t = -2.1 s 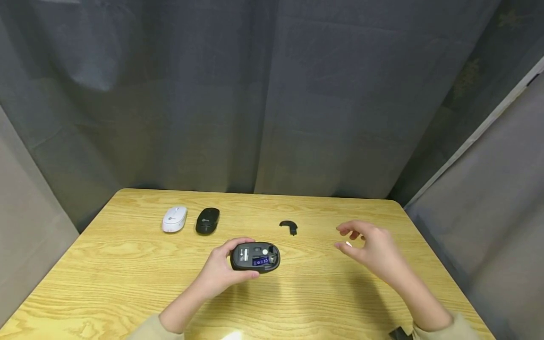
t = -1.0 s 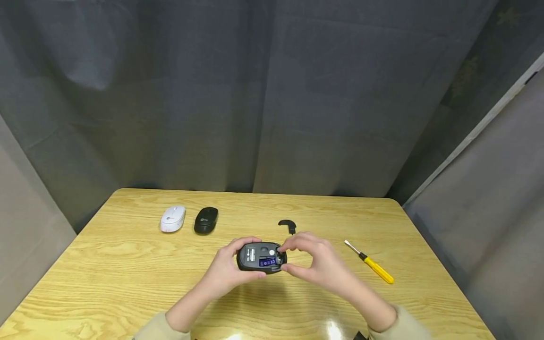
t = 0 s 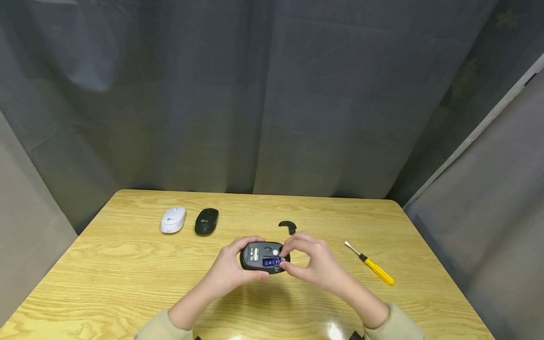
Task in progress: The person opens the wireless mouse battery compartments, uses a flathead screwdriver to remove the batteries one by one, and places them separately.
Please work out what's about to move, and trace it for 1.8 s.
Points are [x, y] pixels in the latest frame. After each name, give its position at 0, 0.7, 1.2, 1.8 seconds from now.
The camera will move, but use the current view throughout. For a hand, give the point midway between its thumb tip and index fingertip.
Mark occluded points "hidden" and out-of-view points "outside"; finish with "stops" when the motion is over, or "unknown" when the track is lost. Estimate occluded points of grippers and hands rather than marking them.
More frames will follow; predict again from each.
black wireless mouse: [265, 257] [258, 240] [257, 224] [255, 215]
blue battery: [273, 262] [290, 235] [304, 216] [315, 209]
left hand: [275, 255] [268, 238] [266, 222] [264, 214]
right hand: [289, 258] [307, 233] [319, 216] [329, 208]

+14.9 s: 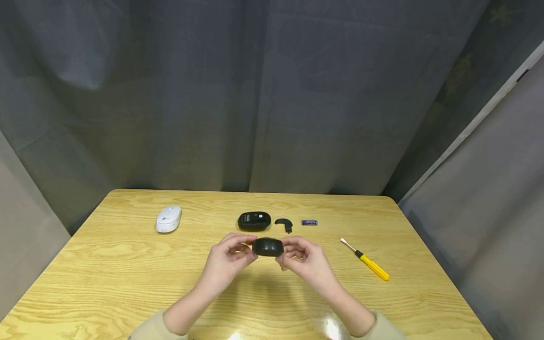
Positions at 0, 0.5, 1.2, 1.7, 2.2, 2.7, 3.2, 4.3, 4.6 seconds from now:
black wireless mouse: [268, 247] [268, 250] [267, 258] [267, 263] [270, 269] stops
black battery cover: hidden [270, 239] [268, 242] [269, 246] [272, 251] [273, 251] [271, 252] [276, 235] [280, 228]
left hand: [265, 246] [266, 250] [268, 248] [269, 250] [271, 254] stops
right hand: [286, 249] [286, 251] [285, 251] [285, 253] [281, 251] [280, 254] [279, 253] [284, 236] [287, 227]

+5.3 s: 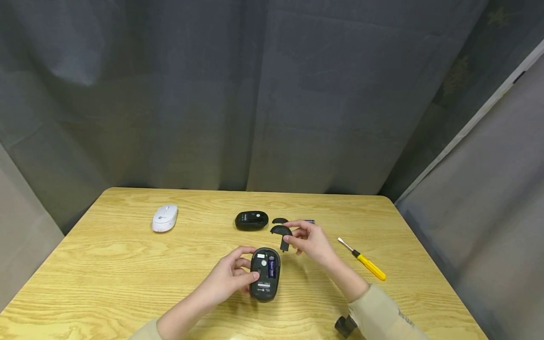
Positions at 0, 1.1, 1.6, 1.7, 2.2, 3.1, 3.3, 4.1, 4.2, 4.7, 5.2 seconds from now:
black wireless mouse: [265, 274] [265, 278] [255, 271] [251, 268] [243, 262] [247, 263] [248, 263] [257, 270] [259, 272] [261, 278] [261, 284]
black battery cover: [284, 232] [287, 246] [288, 247] stops
left hand: [268, 260] [268, 262] [258, 257] [255, 255] [245, 250] [249, 249] [251, 250] [260, 256] [261, 258] [265, 263] [267, 267]
right hand: [291, 230] [294, 243] [295, 244] [295, 244] [296, 244] [295, 234] [296, 229] [282, 233] [280, 236] [272, 251] [273, 261]

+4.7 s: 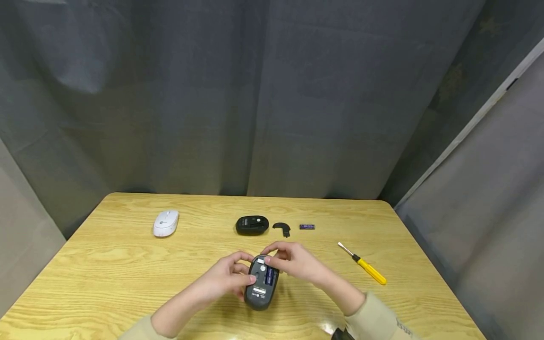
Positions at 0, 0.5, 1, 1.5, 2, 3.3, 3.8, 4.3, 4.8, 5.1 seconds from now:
black wireless mouse: [262, 281] [262, 287] [266, 274] [270, 258] [267, 256] [251, 253] [242, 254] stops
left hand: [266, 266] [267, 270] [267, 260] [272, 258] [275, 255] [259, 254] [250, 253] stops
right hand: [272, 254] [273, 264] [279, 254] [287, 244] [286, 243] [307, 240] [334, 241] [352, 247] [363, 256] [364, 259]

